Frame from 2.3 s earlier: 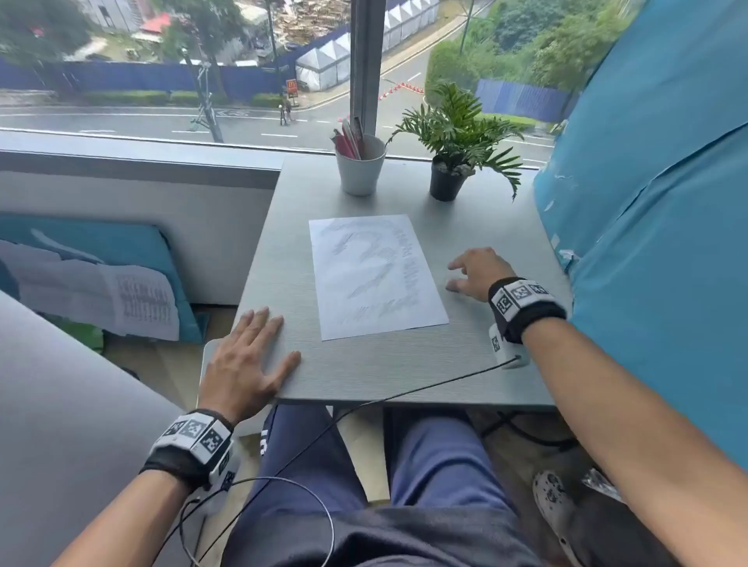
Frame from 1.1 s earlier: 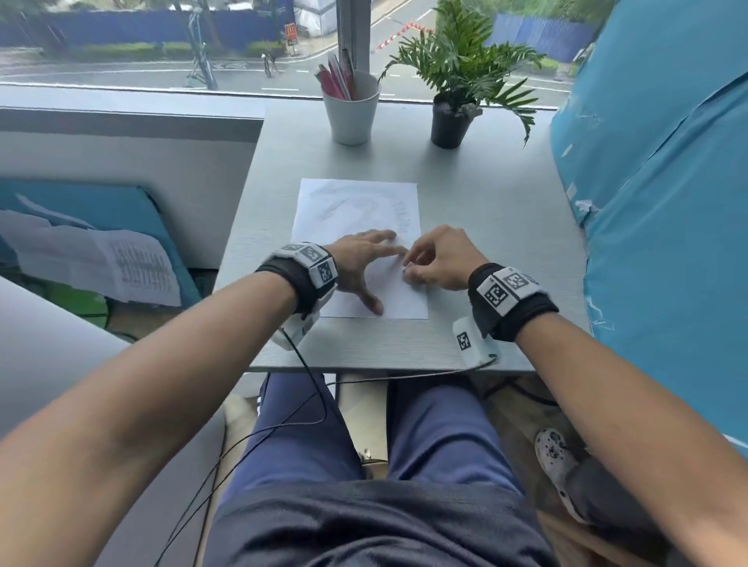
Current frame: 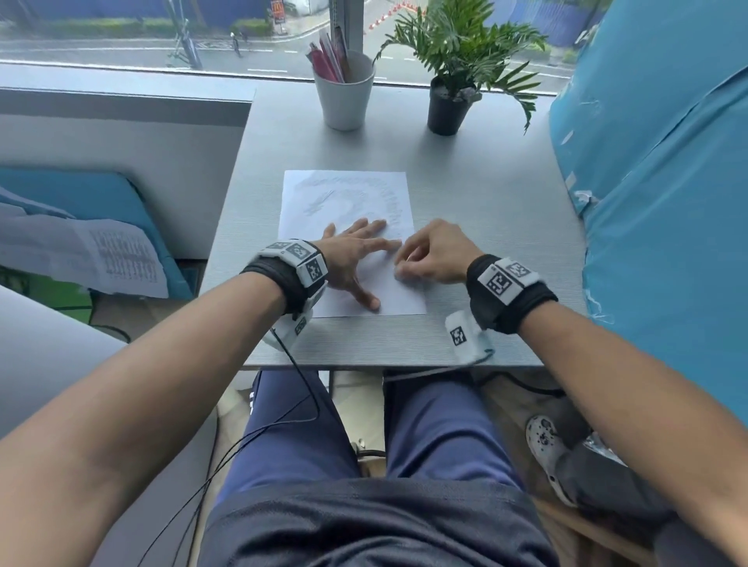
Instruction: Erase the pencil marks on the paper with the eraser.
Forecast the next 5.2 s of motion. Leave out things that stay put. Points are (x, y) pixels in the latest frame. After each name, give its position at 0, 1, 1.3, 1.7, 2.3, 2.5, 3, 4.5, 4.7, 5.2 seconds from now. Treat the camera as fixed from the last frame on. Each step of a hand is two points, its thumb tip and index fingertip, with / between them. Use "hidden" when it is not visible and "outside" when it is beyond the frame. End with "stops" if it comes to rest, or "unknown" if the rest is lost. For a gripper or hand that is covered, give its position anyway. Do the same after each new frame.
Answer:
white paper with pencil marks: (349, 237) (349, 240) (349, 240) (350, 242) (351, 241) (350, 242) (350, 245) (348, 248) (346, 250) (339, 252)
small white eraser: (397, 267) (377, 291) (375, 294) (398, 250) (395, 248) (388, 261) (370, 295) (400, 265) (406, 243) (401, 244)
left hand: (380, 310)/(399, 241) (379, 317)/(394, 241) (377, 317)/(395, 241) (380, 320)/(399, 239) (381, 321)/(397, 235) (379, 320)/(393, 229) (376, 327)/(396, 233) (387, 314)/(386, 229) (375, 312)/(380, 228) (375, 326)/(391, 235)
right hand: (397, 273)/(397, 267) (384, 290)/(380, 287) (381, 296)/(378, 291) (397, 251)/(401, 250) (396, 250)/(399, 252) (391, 262)/(397, 264) (375, 299)/(377, 301) (401, 268)/(400, 268) (406, 248)/(407, 244) (399, 242)/(401, 242)

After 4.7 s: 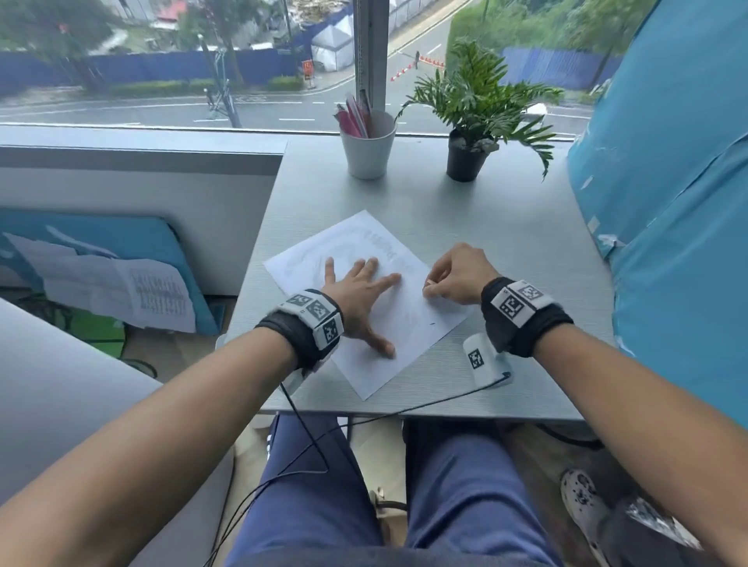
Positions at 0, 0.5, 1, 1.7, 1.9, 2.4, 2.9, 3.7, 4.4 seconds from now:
small white eraser: (427, 288) (421, 289) hidden hidden hidden (405, 322) (399, 337) (416, 319) hidden
left hand: (395, 357)/(400, 272) (395, 372)/(411, 279) (397, 372)/(411, 278) (400, 379)/(415, 278) (401, 377)/(415, 278) (405, 376)/(417, 276) (403, 379)/(424, 282) stops
right hand: (426, 293)/(427, 289) (419, 287)/(422, 287) (408, 308)/(416, 311) (412, 298)/(416, 303) (418, 288)/(422, 291) (412, 322)/(423, 327) (404, 340)/(409, 343) (417, 324)/(421, 323) (426, 318)/(432, 318)

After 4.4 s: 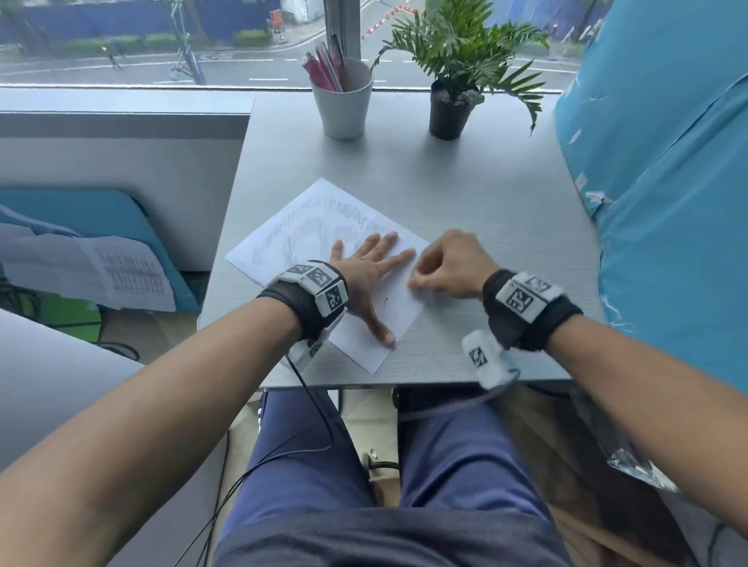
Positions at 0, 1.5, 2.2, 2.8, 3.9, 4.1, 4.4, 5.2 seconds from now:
small white eraser: hidden (400, 301) (390, 312) hidden (384, 311) (410, 245) (383, 316) (378, 257)
left hand: (391, 347)/(411, 247) (380, 361)/(394, 253) (380, 361)/(395, 252) (380, 361)/(394, 252) (380, 363)/(396, 252) (390, 341)/(396, 252) (385, 351)/(396, 251) (370, 325)/(375, 234)
right hand: (412, 286)/(418, 286) (401, 310)/(404, 309) (393, 322)/(394, 319) (390, 303)/(396, 302) (389, 315)/(394, 314) (409, 251)/(411, 247) (386, 320)/(390, 324) (377, 263)/(380, 265)

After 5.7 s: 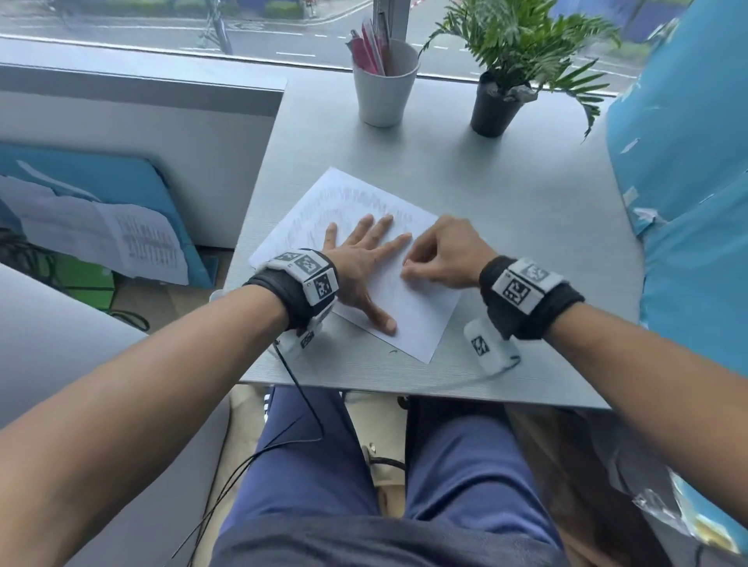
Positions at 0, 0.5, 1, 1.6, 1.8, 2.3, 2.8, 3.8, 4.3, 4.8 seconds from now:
white paper with pencil marks: (369, 254) (369, 255) (371, 253) (374, 251) (374, 251) (375, 250) (374, 238) (407, 258) stops
small white eraser: (404, 268) (398, 270) (396, 275) (407, 240) (404, 249) (397, 274) (431, 261) (398, 237) (398, 223) hidden
left hand: (394, 335)/(407, 232) (393, 336)/(407, 232) (394, 337)/(408, 232) (396, 333)/(407, 226) (397, 333)/(402, 224) (399, 331)/(401, 222) (411, 255)/(386, 205) (382, 297)/(397, 205) stops
right hand: (407, 271)/(409, 273) (400, 272)/(400, 273) (396, 277)/(401, 275) (406, 246)/(410, 247) (394, 268)/(403, 266) (398, 277)/(407, 277) (429, 266)/(434, 266) (401, 243)/(405, 244) (400, 225)/(408, 231) (393, 249)/(398, 252)

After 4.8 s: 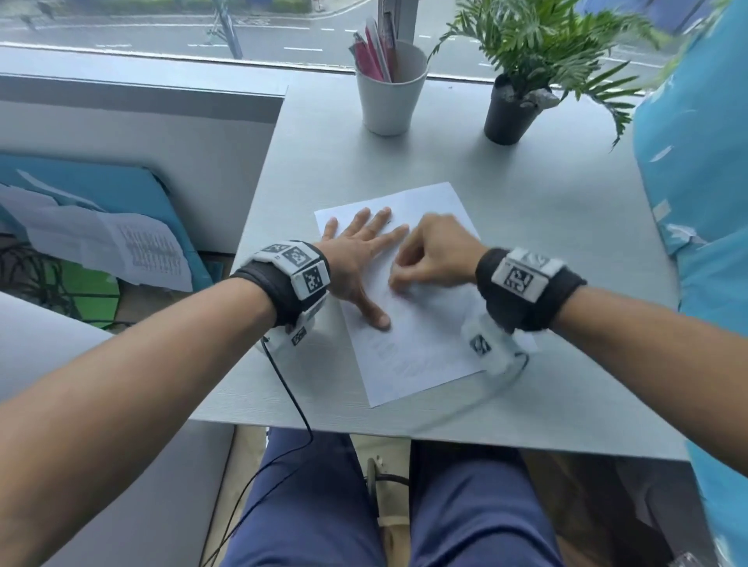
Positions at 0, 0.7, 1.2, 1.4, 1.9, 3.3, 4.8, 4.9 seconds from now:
small white eraser: hidden hidden (390, 267) (409, 268) (454, 269) hidden hidden hidden
left hand: (387, 331)/(403, 225) (386, 336)/(403, 225) (388, 338)/(398, 224) (388, 335)/(399, 221) (399, 283)/(383, 216) (386, 300)/(376, 206) (389, 252)/(368, 196) (425, 284)/(424, 220)
right hand: (399, 277)/(404, 279) (397, 258)/(406, 261) (391, 273)/(404, 275) (395, 248)/(402, 247) (449, 276)/(455, 276) (418, 237)/(425, 230) (453, 279)/(461, 278) (453, 278)/(461, 276)

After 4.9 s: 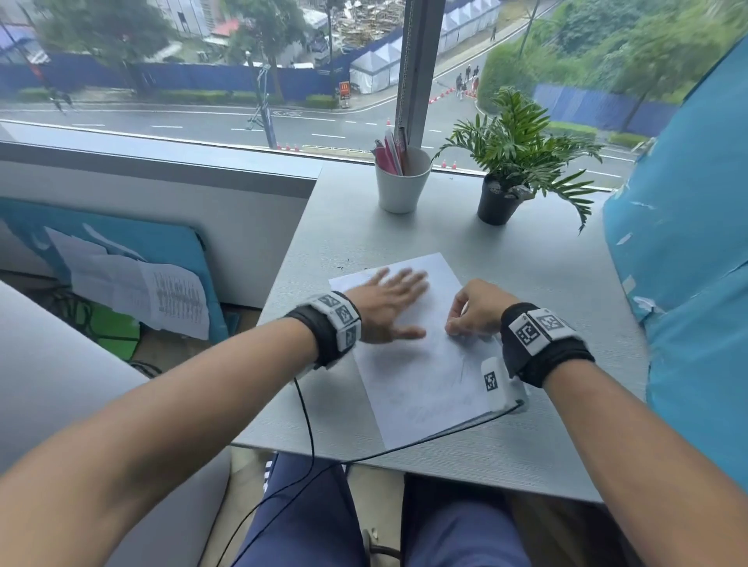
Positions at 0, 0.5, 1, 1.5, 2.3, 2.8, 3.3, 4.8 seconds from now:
small white eraser: hidden hidden (379, 311) (375, 303) (376, 335) (377, 357) (376, 359) (360, 336)
left hand: (424, 333)/(425, 280) (399, 331)/(371, 260) (389, 391)/(363, 291) (389, 394)/(366, 292) (389, 396)/(368, 294) (388, 398)/(368, 294) (388, 398)/(368, 294) (380, 405)/(354, 295)
right hand: (449, 329)/(455, 328) (451, 330)/(457, 330) (377, 319)/(381, 314) (376, 309)/(380, 307) (375, 308)/(379, 307) (378, 363)/(383, 360) (377, 364)/(381, 358) (361, 341)/(368, 337)

